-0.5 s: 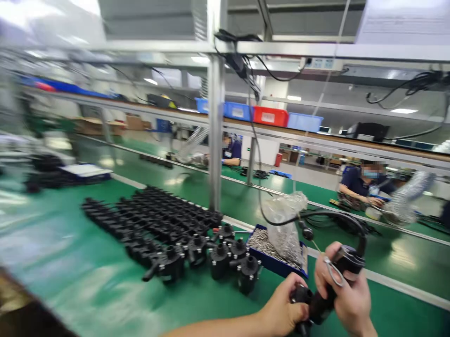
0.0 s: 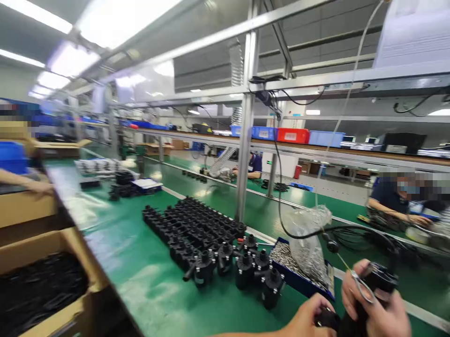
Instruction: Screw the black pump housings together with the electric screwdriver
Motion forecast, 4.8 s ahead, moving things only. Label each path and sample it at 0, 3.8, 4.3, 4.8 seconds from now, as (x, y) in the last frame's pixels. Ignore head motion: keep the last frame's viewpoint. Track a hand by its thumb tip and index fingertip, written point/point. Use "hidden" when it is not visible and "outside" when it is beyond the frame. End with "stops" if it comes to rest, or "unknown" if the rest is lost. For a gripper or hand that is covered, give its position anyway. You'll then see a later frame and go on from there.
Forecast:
black electric screwdriver: (366, 301) hidden hidden (428, 316)
black pump housing: (202, 268) (202, 268) (200, 283) outside
left hand: outside/(330, 318) (49, 299)/(56, 292) (200, 283)/(211, 274) outside/(334, 325)

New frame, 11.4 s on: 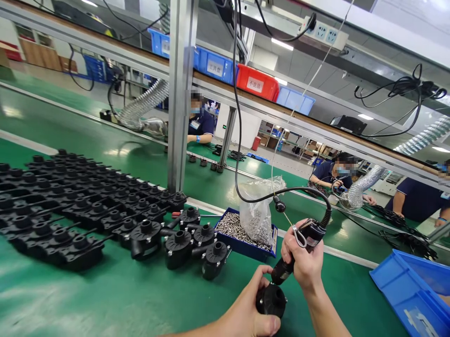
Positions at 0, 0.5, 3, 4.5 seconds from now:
black electric screwdriver: (297, 253) (299, 254) (293, 262) (366, 259)
black pump housing: (271, 302) (272, 304) (264, 282) (270, 295)
left hand: (281, 332)/(275, 278) (279, 331)/(278, 285) (272, 287)/(270, 272) (267, 313)/(270, 269)
right hand: (289, 232)/(294, 236) (288, 235)/(294, 241) (282, 256)/(284, 260) (379, 242)/(374, 238)

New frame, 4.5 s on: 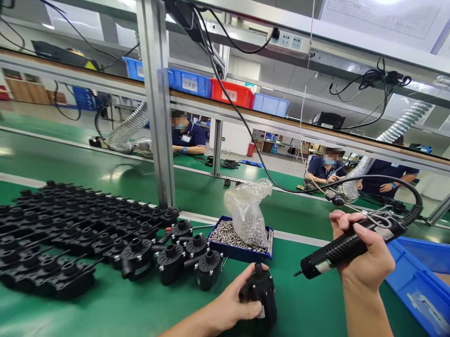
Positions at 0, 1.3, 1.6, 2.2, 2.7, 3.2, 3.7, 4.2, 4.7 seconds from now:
black electric screwdriver: (348, 246) hidden (343, 251) (301, 250) (292, 249) (287, 249) (288, 254) (299, 253) (280, 261)
black pump housing: (259, 295) (276, 314) stops
black pump housing: (208, 269) (208, 269) (210, 278) (254, 293) (255, 294) (256, 294) (255, 294) (261, 303) (259, 312)
left hand: (263, 315)/(266, 271) (250, 286)/(261, 270) (213, 276)/(223, 272) (263, 296)/(263, 273) (264, 298)/(262, 281) (265, 298)/(262, 282) (264, 300)/(263, 283) (271, 308)/(268, 291) outside/(277, 290)

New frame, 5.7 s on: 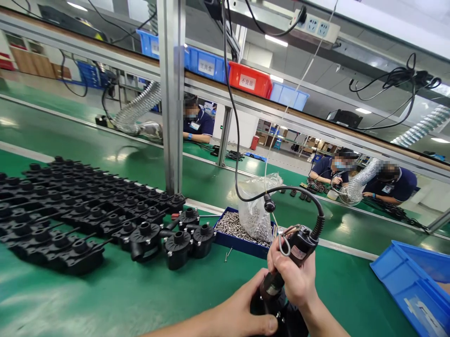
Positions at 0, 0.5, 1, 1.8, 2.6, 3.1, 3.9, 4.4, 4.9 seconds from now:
black electric screwdriver: (290, 263) (287, 266) (308, 253) (297, 248) (294, 252) (294, 251) (301, 256) (295, 259) (295, 260)
black pump housing: (267, 307) (267, 303) (270, 302) (270, 302) (270, 301) (270, 298) (261, 285) stops
left hand: (279, 331)/(284, 288) (274, 312)/(281, 277) (272, 299)/(278, 277) (281, 334)/(276, 273) (278, 326)/(277, 277) (271, 303)/(275, 268) (267, 323)/(266, 255) (269, 321)/(267, 259) (270, 322)/(269, 267)
right hand: (271, 256)/(278, 252) (270, 259)/(275, 253) (297, 234)/(301, 235) (285, 232)/(289, 235) (282, 240)/(284, 240) (282, 239)/(287, 237) (288, 243)/(293, 240) (280, 251)/(287, 250) (278, 259)/(283, 256)

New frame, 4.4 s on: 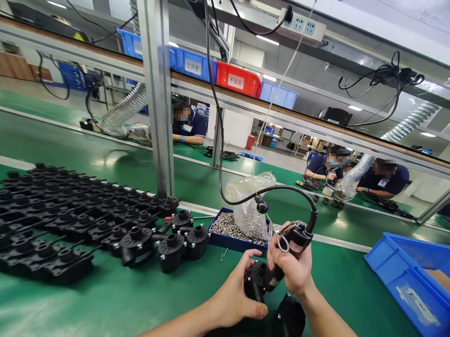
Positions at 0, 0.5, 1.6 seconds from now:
black electric screwdriver: (287, 255) (287, 256) (332, 248)
right hand: (272, 247)/(279, 246) (271, 255)/(275, 252) (336, 227)/(335, 223)

